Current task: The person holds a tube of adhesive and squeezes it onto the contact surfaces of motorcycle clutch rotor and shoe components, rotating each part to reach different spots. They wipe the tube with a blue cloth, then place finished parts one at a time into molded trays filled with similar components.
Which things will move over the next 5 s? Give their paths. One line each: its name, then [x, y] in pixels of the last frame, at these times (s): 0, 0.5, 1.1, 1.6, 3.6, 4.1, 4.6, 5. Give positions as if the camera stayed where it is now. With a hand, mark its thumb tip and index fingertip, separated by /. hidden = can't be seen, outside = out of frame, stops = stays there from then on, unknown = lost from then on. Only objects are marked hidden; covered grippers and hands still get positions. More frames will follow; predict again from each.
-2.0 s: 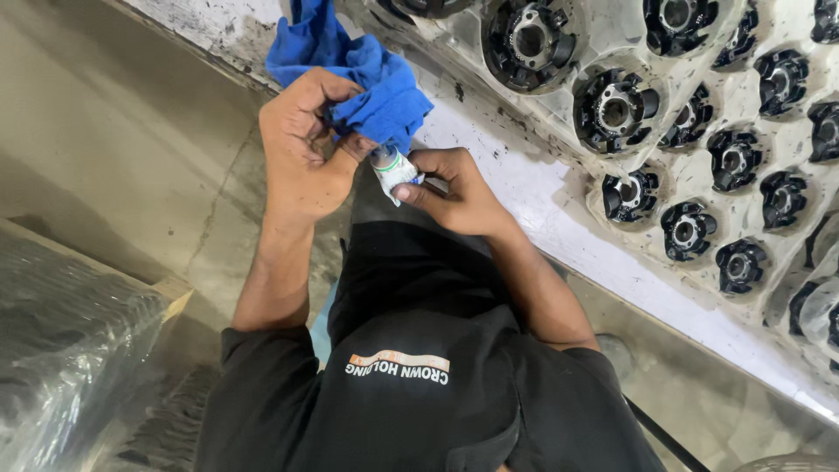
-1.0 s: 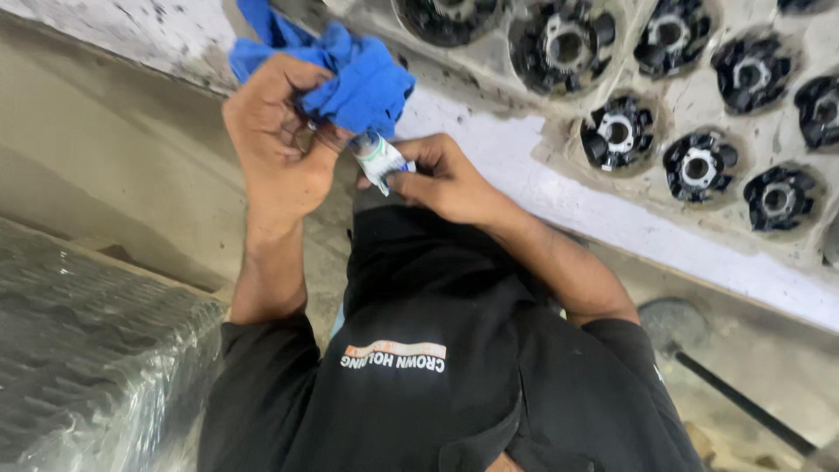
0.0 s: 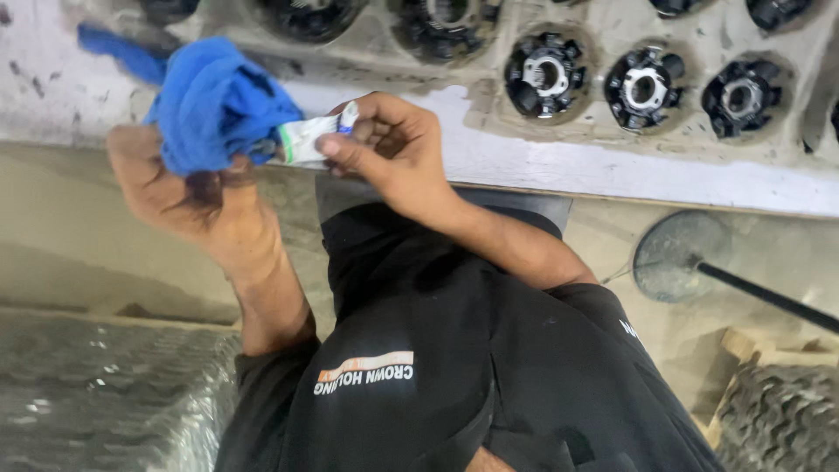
white and blue adhesive tube: [307, 139] [309, 150] [314, 154] [310, 164] [587, 175] [624, 171] [644, 182] [624, 180]
blue cloth: [212, 102] [231, 98] [238, 108] [240, 112] [33, 37] stops
left hand: [245, 157]/[187, 144] [240, 153]/[186, 119] [252, 150]/[206, 163] [245, 160]/[200, 159] unknown
right hand: [331, 149]/[337, 130] [345, 153]/[326, 138] [336, 154]/[335, 138] [342, 168]/[323, 161] [589, 188]/[617, 177] [630, 183]/[651, 178] [648, 188]/[672, 186] [619, 184]/[662, 177]

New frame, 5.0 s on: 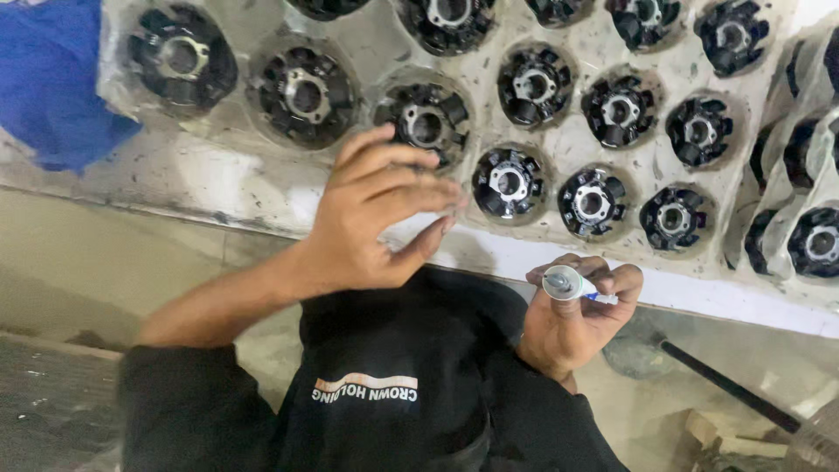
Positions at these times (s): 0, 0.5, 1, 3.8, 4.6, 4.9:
white and blue adhesive tube: [569, 285] [571, 178] [359, 154] hidden hidden hidden
left hand: [446, 219]/[452, 202] [435, 194]/[434, 176] [21, 247]/outside unknown
right hand: [563, 289]/[601, 285] [564, 189]/[612, 181] [371, 177]/[415, 110] unknown

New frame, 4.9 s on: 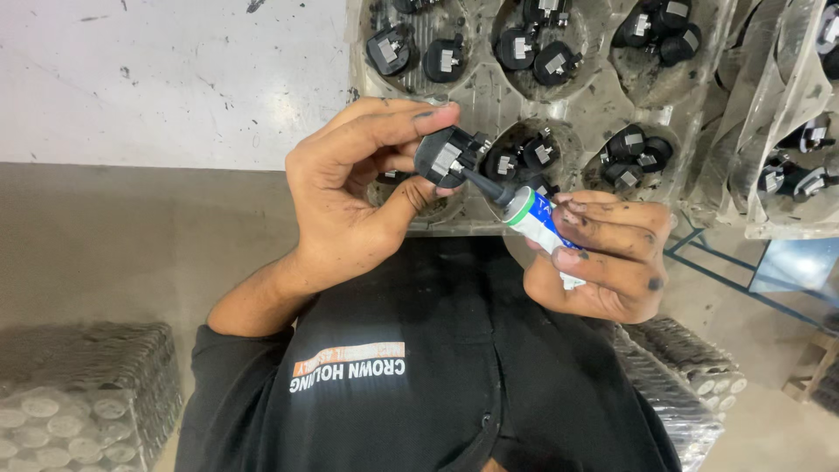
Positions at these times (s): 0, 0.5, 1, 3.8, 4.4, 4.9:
white and blue adhesive tube: [537, 220] [542, 220] [535, 220] [624, 189] [590, 236] [580, 233]
left hand: [438, 175]/[441, 123] [449, 166]/[448, 108] [461, 177]/[458, 107] unknown
right hand: [532, 219]/[574, 249] [534, 230]/[569, 252] [534, 229]/[563, 247] [631, 208]/[688, 215] [590, 254]/[645, 275] [573, 242]/[624, 278]

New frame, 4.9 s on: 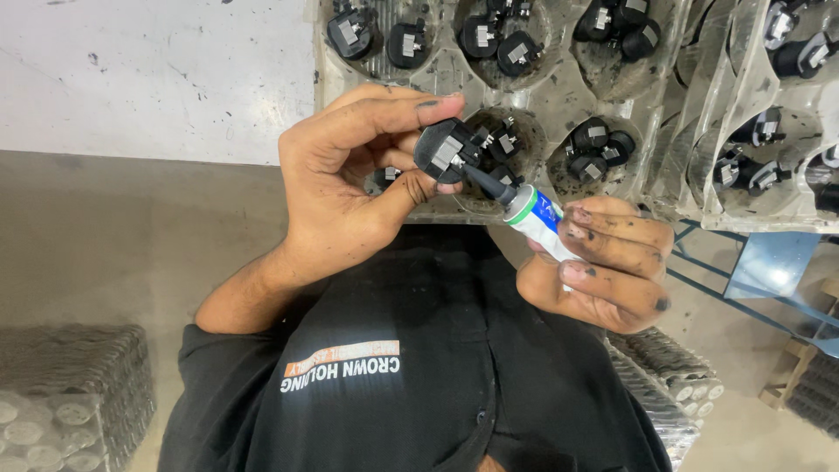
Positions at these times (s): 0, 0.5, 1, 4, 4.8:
white and blue adhesive tube: [539, 219] [541, 220] [568, 221] [707, 248] [573, 224]
small black part with metal contact: [447, 151] [446, 144] [468, 163] hidden hidden
small black part with metal contact: hidden hidden hidden [542, 23] [474, 152]
left hand: [429, 165]/[443, 114] [443, 161]/[443, 108] [465, 196]/[468, 125] [569, 43]/[528, 50] [472, 156]/[468, 107]
right hand: [532, 229]/[581, 263] [536, 227]/[583, 264] [571, 231]/[626, 260] [708, 255]/[760, 278] [569, 228]/[622, 254]

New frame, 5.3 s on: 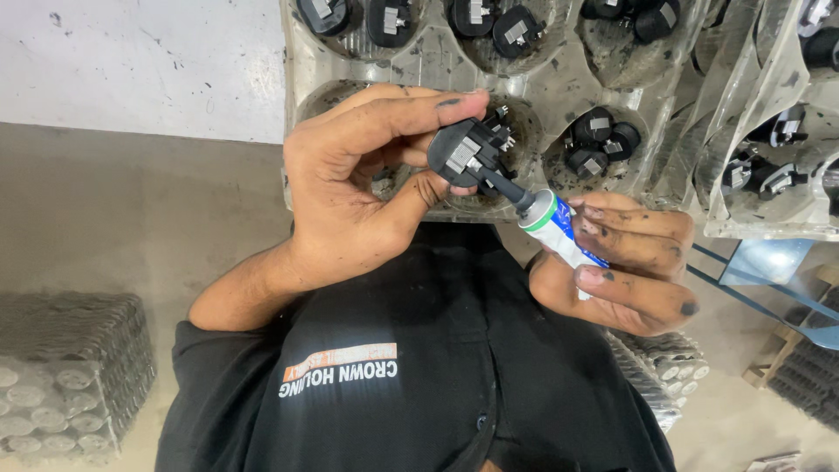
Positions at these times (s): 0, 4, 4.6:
white and blue adhesive tube: [553, 226] [752, 305] [556, 238]
small black part with metal contact: [658, 18] hidden [447, 149]
right hand: [570, 218]/[608, 262] [717, 300]/[785, 348] [547, 248]/[609, 274]

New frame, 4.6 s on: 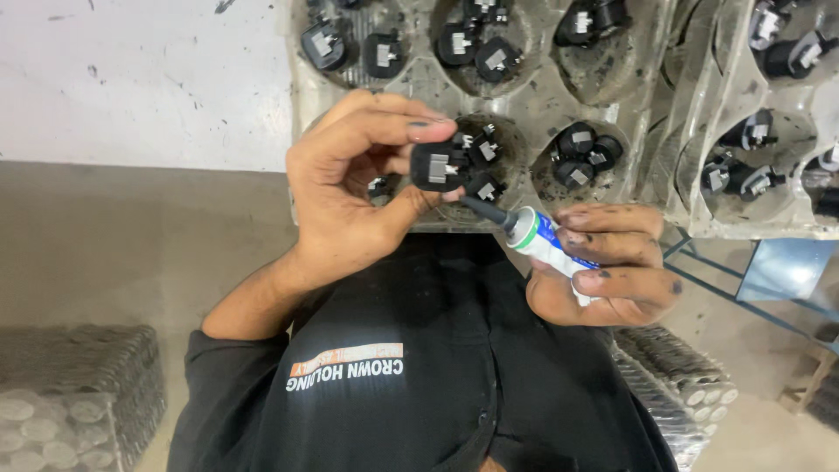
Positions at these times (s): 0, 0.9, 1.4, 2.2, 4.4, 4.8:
white and blue adhesive tube: [543, 241] [527, 237] [526, 237] [532, 231] [745, 295] [582, 236]
small black part with metal contact: [439, 165] [436, 171] [436, 164] [451, 193] hidden hidden
small black part with metal contact: hidden hidden hidden hidden [573, 35] [495, 160]
left hand: [443, 177]/[434, 131] [428, 192]/[427, 139] [438, 187]/[431, 127] [435, 213]/[451, 169] [559, 59]/[526, 34] [497, 184]/[496, 114]
right hand: [535, 251]/[595, 273] [526, 250]/[563, 275] [526, 250]/[560, 270] [533, 235]/[578, 264] [727, 294]/[761, 315] [586, 246]/[651, 263]

